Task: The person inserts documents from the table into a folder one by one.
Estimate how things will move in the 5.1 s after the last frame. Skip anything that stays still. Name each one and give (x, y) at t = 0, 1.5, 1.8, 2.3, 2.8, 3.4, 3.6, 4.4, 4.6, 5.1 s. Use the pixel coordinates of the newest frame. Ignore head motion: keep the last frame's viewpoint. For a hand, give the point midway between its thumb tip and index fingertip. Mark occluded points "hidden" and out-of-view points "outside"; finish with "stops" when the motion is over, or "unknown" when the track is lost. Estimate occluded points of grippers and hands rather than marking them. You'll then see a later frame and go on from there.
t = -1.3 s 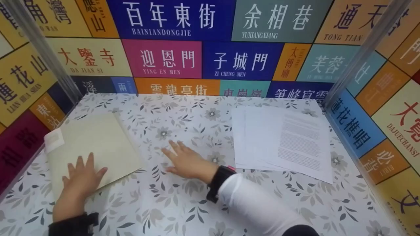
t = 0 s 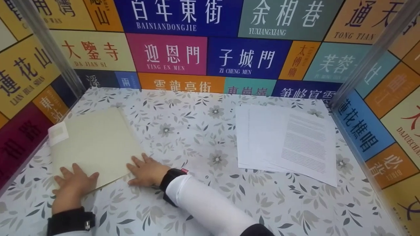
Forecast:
beige folder with metal clip: (95, 149) (173, 147) (173, 147) (174, 146) (175, 147) (193, 151) (202, 153) (218, 167) (219, 169) (220, 171)
right hand: (133, 171) (208, 177) (214, 162) (214, 156) (216, 154) (230, 161) (240, 164) (259, 187) (262, 193) (267, 199)

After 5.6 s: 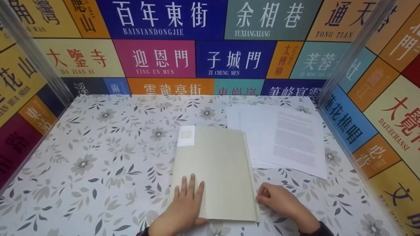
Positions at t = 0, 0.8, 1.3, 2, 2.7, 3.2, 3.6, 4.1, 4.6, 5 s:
beige folder with metal clip: (214, 172) (216, 169) (215, 167) (210, 168) (198, 169) (191, 168) (181, 168) (178, 168) (178, 171) (179, 174)
left hand: (211, 199) (212, 193) (211, 191) (199, 184) (181, 172) (166, 165) (142, 162) (154, 180) (154, 188) (160, 187)
right hand: (261, 196) (244, 198) stops

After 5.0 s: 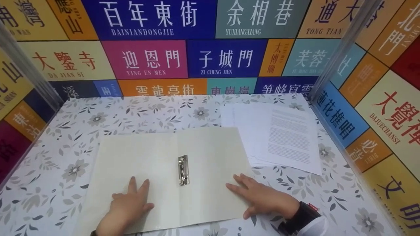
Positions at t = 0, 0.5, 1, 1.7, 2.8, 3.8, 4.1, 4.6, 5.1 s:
left hand: (154, 190) (151, 179) (159, 177) (175, 179) stops

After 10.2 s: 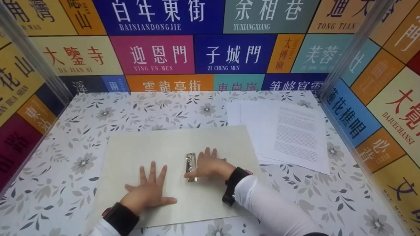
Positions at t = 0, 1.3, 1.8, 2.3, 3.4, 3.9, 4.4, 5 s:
right hand: (197, 160) (191, 158) (188, 162) (185, 161) (190, 141) (193, 144) (197, 141) (206, 141)

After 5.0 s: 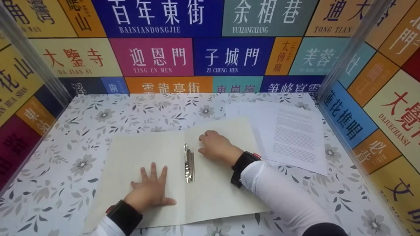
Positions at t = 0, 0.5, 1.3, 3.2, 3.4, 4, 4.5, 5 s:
beige folder with metal clip: (181, 172) (181, 172) (180, 173) (173, 176) (173, 176) (169, 176) (162, 176) hidden
right hand: (204, 143) (222, 142) (275, 135) unknown

